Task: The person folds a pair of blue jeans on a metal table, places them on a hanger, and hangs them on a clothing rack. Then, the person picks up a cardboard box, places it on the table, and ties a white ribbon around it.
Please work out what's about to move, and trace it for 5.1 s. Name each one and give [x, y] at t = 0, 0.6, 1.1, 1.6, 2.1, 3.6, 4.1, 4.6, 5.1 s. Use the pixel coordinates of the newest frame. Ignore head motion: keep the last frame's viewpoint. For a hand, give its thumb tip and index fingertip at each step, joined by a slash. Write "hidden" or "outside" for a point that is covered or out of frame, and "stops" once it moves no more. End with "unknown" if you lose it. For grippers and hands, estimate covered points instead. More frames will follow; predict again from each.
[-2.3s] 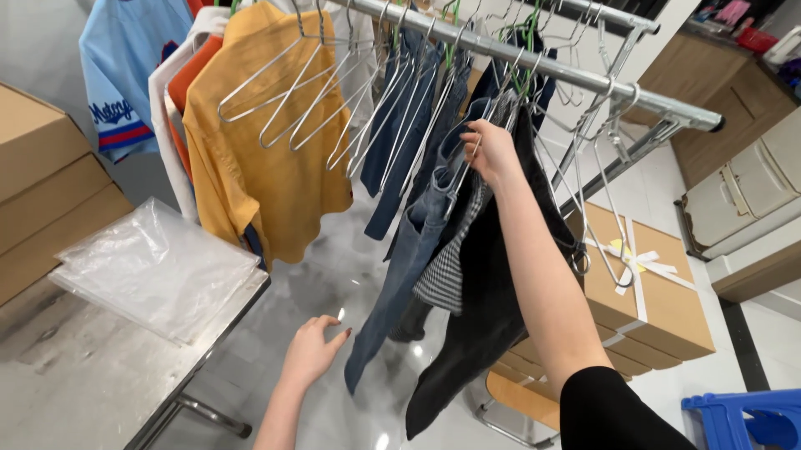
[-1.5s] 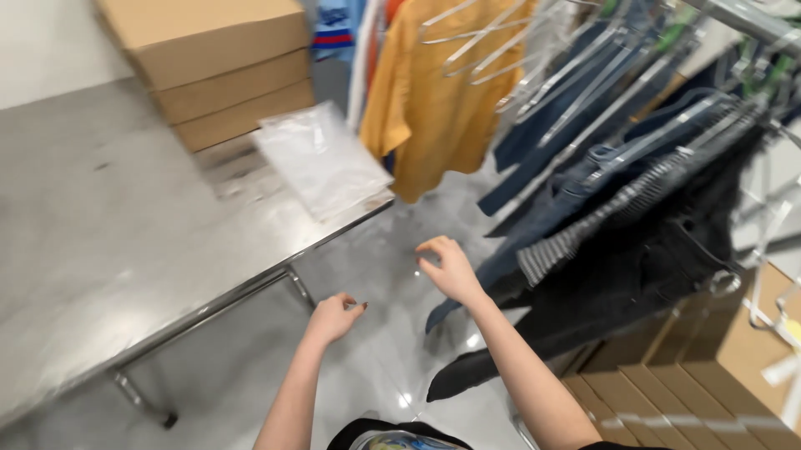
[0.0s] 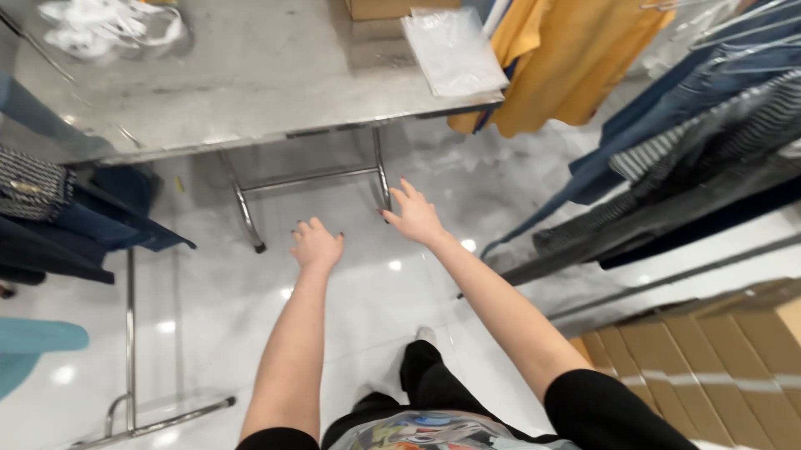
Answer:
flat brown cardboard box: [786, 344] [786, 344] [786, 344] [786, 344] [786, 344] [794, 331] [746, 321] [786, 337] outside
left hand: [340, 233]/[318, 226] [352, 300]/[330, 296] [439, 400]/[409, 384] outside outside outside outside outside outside
right hand: [385, 211]/[392, 190] [420, 283]/[428, 258] [495, 371]/[497, 339] outside/[479, 424] outside outside outside outside outside

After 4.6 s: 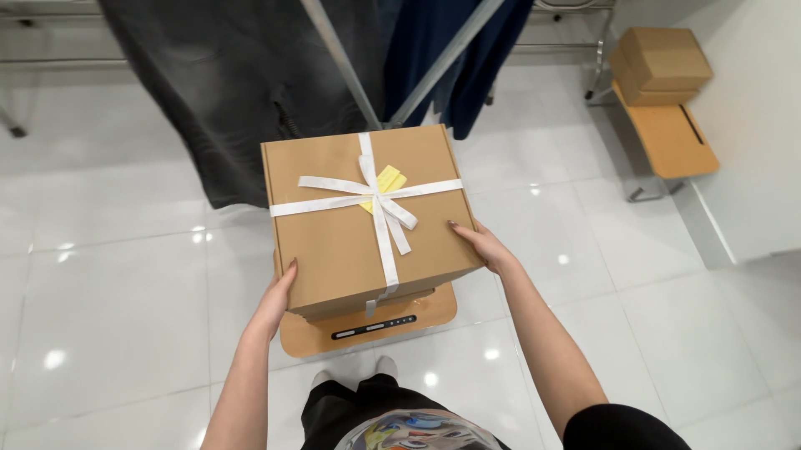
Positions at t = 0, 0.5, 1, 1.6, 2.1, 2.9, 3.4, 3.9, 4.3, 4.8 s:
flat brown cardboard box: [370, 215] [365, 245] [192, 317] outside outside outside outside outside outside outside
white ribbon: [374, 195] [361, 227] [161, 306] outside outside outside outside outside outside outside
yellow paper note: [384, 186] [370, 215] [178, 283] outside outside outside outside outside outside outside
left hand: [306, 251]/[293, 259] [276, 307]/[271, 300] outside/[33, 430] outside outside outside outside outside outside outside
right hand: [445, 221]/[458, 214] [445, 255]/[457, 232] [263, 344]/[286, 296] outside outside outside outside outside outside outside

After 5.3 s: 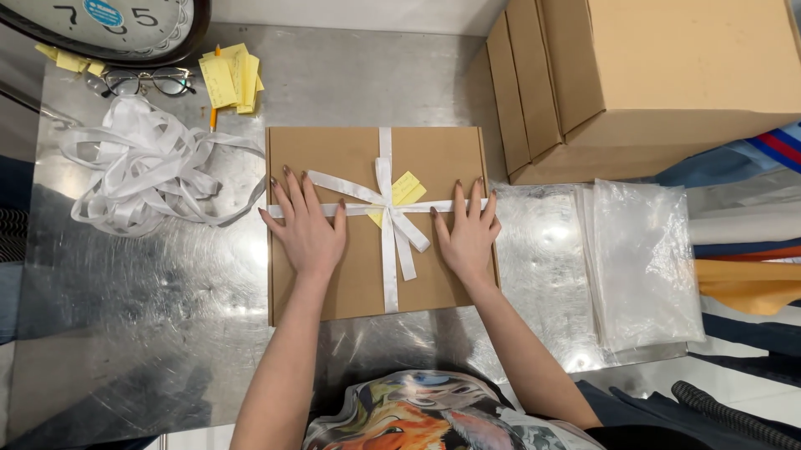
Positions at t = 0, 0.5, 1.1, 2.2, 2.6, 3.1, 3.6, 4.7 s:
yellow paper note: [400, 194] [400, 194] [400, 194] [392, 198] [393, 198] [392, 199] [405, 183] [296, 146]
left hand: [341, 204]/[305, 178] [342, 204]/[305, 177] [341, 206]/[305, 177] [340, 206]/[304, 179] [339, 207]/[304, 180] [339, 207]/[304, 180] [338, 207]/[305, 179] [280, 163]/[288, 173]
right hand: [435, 212]/[459, 184] [436, 212]/[458, 184] [427, 196]/[432, 184] [406, 196]/[413, 185] [407, 196]/[414, 184] [410, 193]/[412, 186] [426, 172]/[427, 165] [382, 147]/[383, 134]

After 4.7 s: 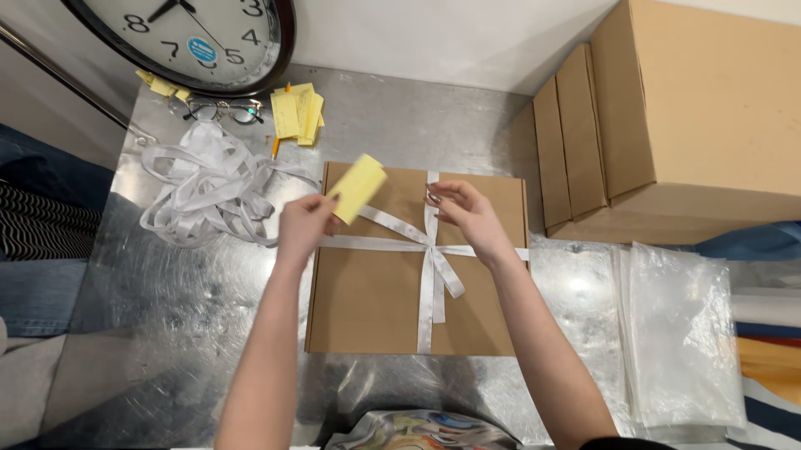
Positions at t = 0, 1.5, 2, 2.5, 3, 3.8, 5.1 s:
yellow paper note: [355, 189] [276, 118] stops
left hand: [335, 201]/[340, 210] [385, 255]/[364, 228] [387, 254]/[365, 226] [387, 254]/[365, 226] [387, 256]/[367, 228] [388, 254]/[368, 229] [407, 266]/[403, 251]
right hand: [435, 199]/[436, 185] [408, 240]/[411, 236] [405, 106]/[410, 114] [425, 187]/[440, 171] [424, 231]/[426, 233] [415, 262]/[423, 266] [437, 266]/[443, 258]

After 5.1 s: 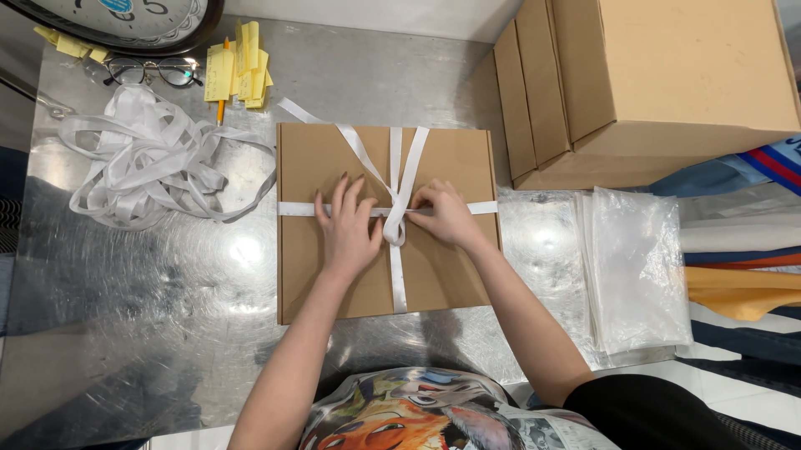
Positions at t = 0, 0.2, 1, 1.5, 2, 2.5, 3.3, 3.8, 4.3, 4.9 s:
white ribbon: [397, 211] [400, 213] [403, 210] [390, 211] [378, 216] [393, 207] [433, 128] [493, 146] [541, 159] [576, 167]
left hand: [380, 220]/[374, 206] [383, 223]/[376, 212] [402, 231]/[387, 233] [348, 227]/[355, 236] [160, 291]/[107, 321] [377, 220]/[372, 198] [401, 143]/[400, 201] [515, 195]/[513, 133] [530, 200]/[497, 211] [450, 198]/[430, 217]
right hand: [410, 219]/[415, 210] [411, 219]/[417, 214] [417, 205]/[418, 210] [418, 204]/[417, 209] [415, 213]/[429, 223] [429, 210]/[429, 211] [472, 135]/[471, 143] [486, 127]/[486, 149] [616, 27]/[596, 57] outside

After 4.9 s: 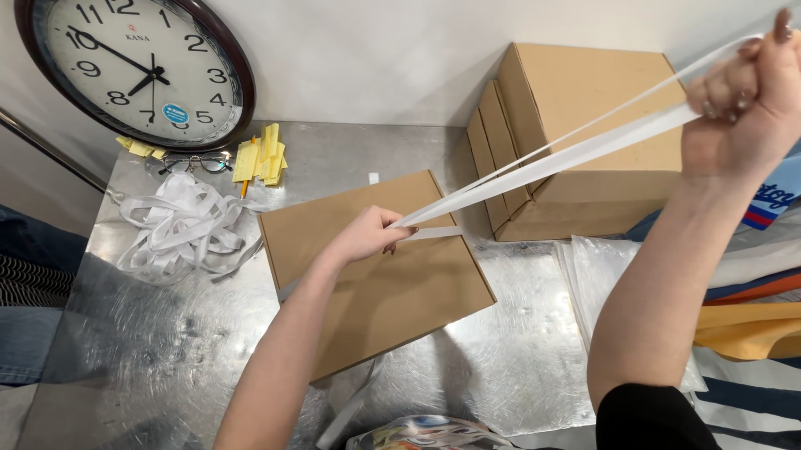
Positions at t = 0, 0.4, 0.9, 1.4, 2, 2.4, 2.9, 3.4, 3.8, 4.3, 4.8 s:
white ribbon: [488, 190] [493, 190] [447, 189] [408, 205] [425, 179] [393, 153] [343, 184] [350, 227] [398, 204] [419, 238] [419, 232]
left hand: [413, 231]/[398, 245] [410, 229]/[398, 256] [397, 200]/[395, 224] [396, 168]/[397, 207] [424, 103]/[430, 145] [336, 38]/[356, 77] [269, 44]/[283, 64] [372, 142]/[375, 157] [413, 221]/[408, 230] [368, 288]/[351, 306] [316, 276]/[302, 302]
right hand: [781, 27]/[748, 58] [789, 20]/[753, 38] [578, 124]/[572, 126] [427, 246]/[424, 215] [435, 219]/[436, 246] [481, 208]/[484, 238] [413, 200]/[414, 220] [413, 200]/[378, 201] [402, 187]/[367, 194] [489, 149]/[489, 178] [564, 131]/[550, 164]

